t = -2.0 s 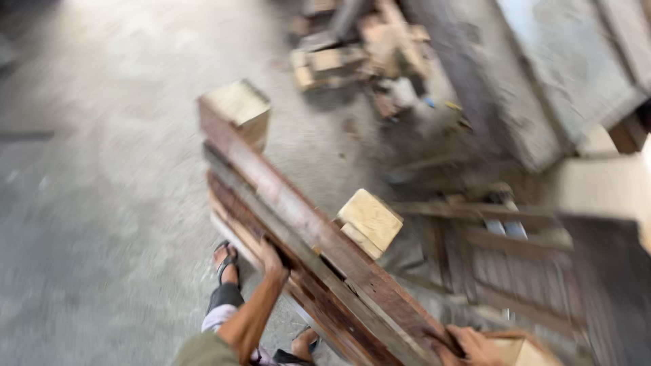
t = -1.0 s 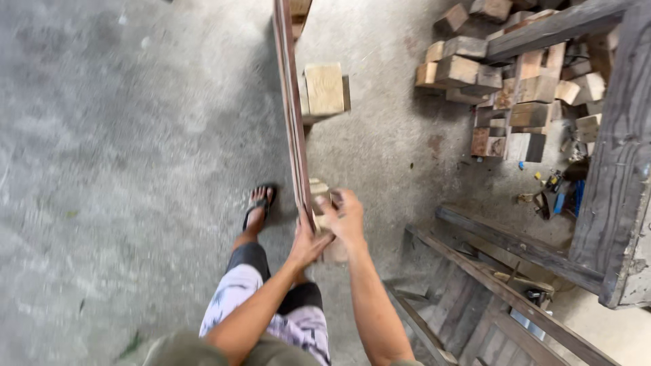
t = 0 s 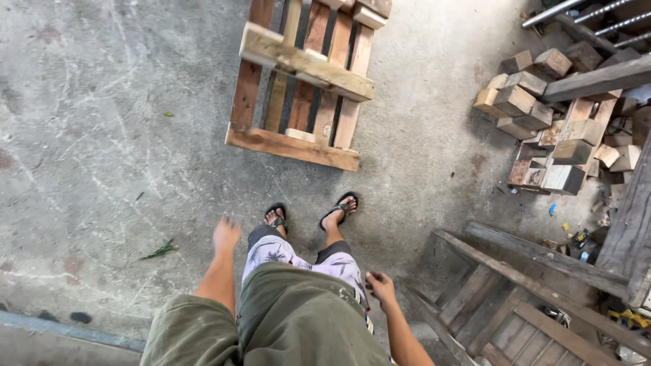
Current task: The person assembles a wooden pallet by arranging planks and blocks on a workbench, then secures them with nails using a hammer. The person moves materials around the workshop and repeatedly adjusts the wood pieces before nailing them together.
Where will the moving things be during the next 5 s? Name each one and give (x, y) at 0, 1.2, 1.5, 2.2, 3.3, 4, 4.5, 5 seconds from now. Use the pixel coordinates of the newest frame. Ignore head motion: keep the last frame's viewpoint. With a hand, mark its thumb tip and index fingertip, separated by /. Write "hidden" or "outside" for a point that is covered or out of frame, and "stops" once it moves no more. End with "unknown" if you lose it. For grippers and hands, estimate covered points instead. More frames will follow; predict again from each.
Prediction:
small loose wooden block: (572, 153) (572, 153) (572, 153) (572, 153) (572, 153) (572, 153) (572, 153) (509, 149)
left hand: (244, 212)/(227, 202) (239, 193)/(221, 187) (190, 214)/(178, 214) (219, 50)/(216, 63) (413, 219)/(410, 203) (457, 129)/(446, 121) (523, 115)/(518, 111) (521, 109)/(522, 104)
right hand: (364, 268)/(365, 270) (358, 234)/(360, 236) (356, 181)/(365, 184) (340, 275)/(351, 275) (387, 328)/(384, 325) (545, 206)/(542, 207) (550, 150)/(578, 156) (510, 146)/(531, 149)

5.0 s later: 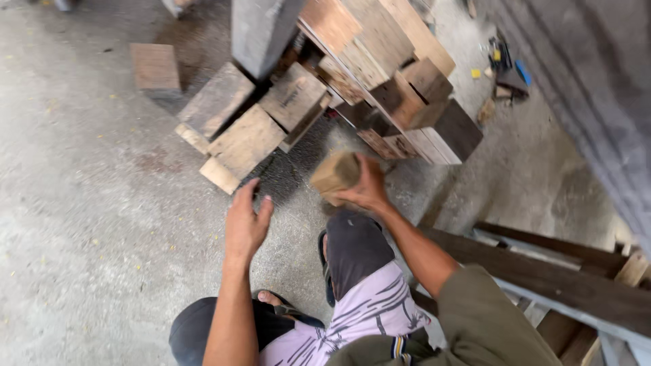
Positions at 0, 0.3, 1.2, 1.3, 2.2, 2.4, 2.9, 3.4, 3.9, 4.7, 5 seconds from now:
small loose wooden block: (336, 175) (310, 205) stops
orange plank with three blocks: (376, 56) (376, 56) (391, 72) (392, 71) (376, 82) (371, 98) (414, 227) outside outside outside outside
left hand: (268, 201)/(256, 183) (264, 201)/(252, 180) (282, 198)/(274, 178) (284, 199)/(275, 179) (287, 208)/(277, 187) (289, 208)/(279, 188) outside/(234, 360) outside outside outside outside
right hand: (335, 198)/(356, 152) (334, 148)/(359, 110) (380, 113)/(427, 87) (378, 112)/(419, 83) (384, 122)/(378, 98) (377, 131)/(378, 110) (447, 275)/(454, 253) outside outside outside outside

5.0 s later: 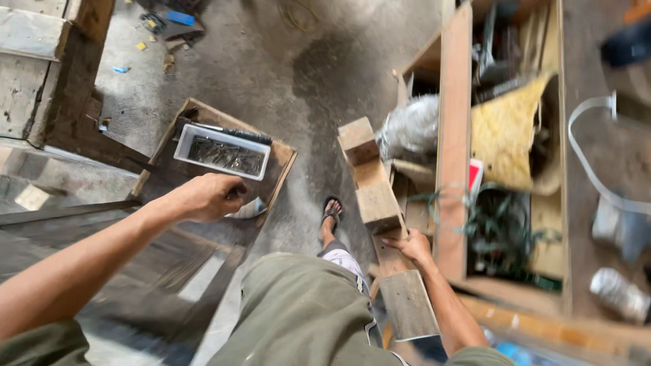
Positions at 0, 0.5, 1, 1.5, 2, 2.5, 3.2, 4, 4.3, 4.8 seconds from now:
orange plank with three blocks: (380, 211) (332, 74) outside outside outside outside outside outside outside outside
pale reddish plank with three blocks: hidden (325, 67) outside outside outside outside stops
left hand: (241, 203)/(243, 190) (310, 94)/(316, 98) outside outside outside outside outside outside outside outside
right hand: (383, 243)/(391, 235) (363, 83)/(367, 67) outside outside outside outside outside outside outside outside

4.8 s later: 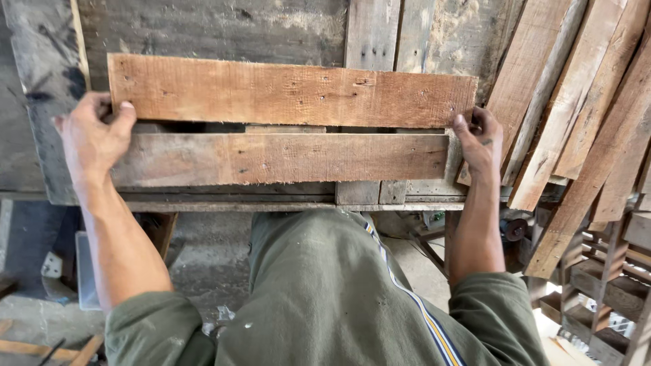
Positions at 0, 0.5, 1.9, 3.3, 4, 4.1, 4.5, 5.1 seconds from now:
orange plank with three blocks: (293, 94) (311, 100) (311, 100) (311, 100) (311, 100) (311, 100) hidden hidden
pale reddish plank with three blocks: (280, 159) (294, 158) (313, 148) (306, 125) (317, 87) stops
left hand: (127, 105)/(114, 98) (132, 109)/(106, 100) (126, 98)/(128, 100) (114, 129)/(91, 112) outside outside outside outside
right hand: (453, 118)/(474, 110) (459, 135)/(469, 121) (467, 131)/(468, 133) (473, 126)/(479, 124) (368, 200)/(365, 202) (279, 255)/(277, 258) outside outside

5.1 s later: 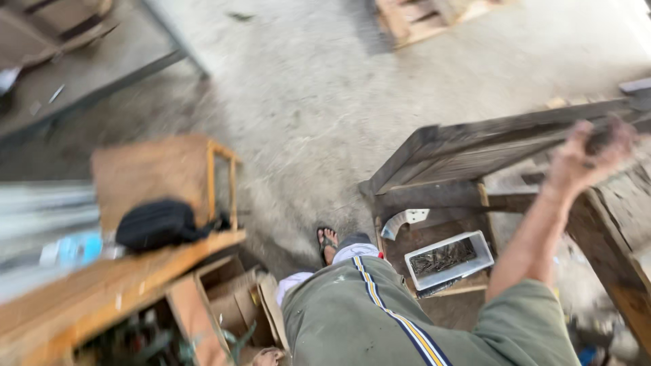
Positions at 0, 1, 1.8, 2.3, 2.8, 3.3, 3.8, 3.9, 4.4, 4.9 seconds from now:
plank with blocks, one dark red: hidden (589, 224) (589, 224) (589, 224) (598, 215) (596, 167) (636, 135) (648, 131) outside outside
left hand: (274, 324)/(267, 322) (330, 2)/(330, 5) (541, 18)/(536, 26) (543, 96)/(538, 99) (552, 109)/(545, 112) (530, 98)/(525, 101) (535, 112)/(529, 116) (536, 114)/(531, 119) (552, 112)/(547, 116) (562, 109)/(557, 113)
right hand: (581, 126)/(630, 113) (557, 83)/(628, 98) (578, 85)/(581, 96) (564, 176)/(593, 190) (576, 198)/(607, 214) (561, 156)/(582, 178) (601, 147)/(600, 165) (604, 146)/(605, 163) (608, 181)/(631, 191) (549, 191)/(542, 210)

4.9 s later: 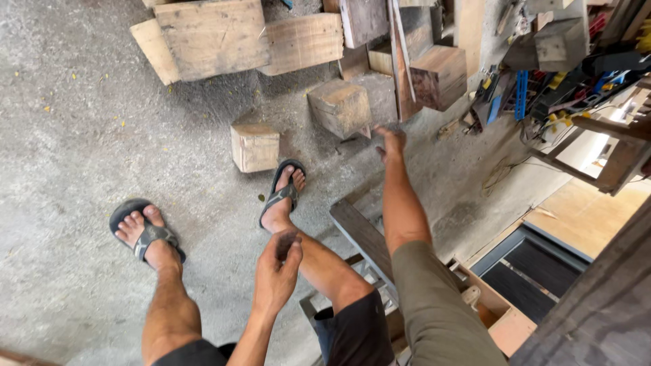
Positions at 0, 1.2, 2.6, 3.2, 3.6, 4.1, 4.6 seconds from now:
tan plank with three blocks: (363, 22) (356, 76) outside outside outside outside outside
left hand: (297, 244)/(297, 234) (295, 253)/(294, 243) outside outside outside outside outside
right hand: (378, 126)/(399, 137) (358, 191)/(398, 165) outside outside outside outside outside

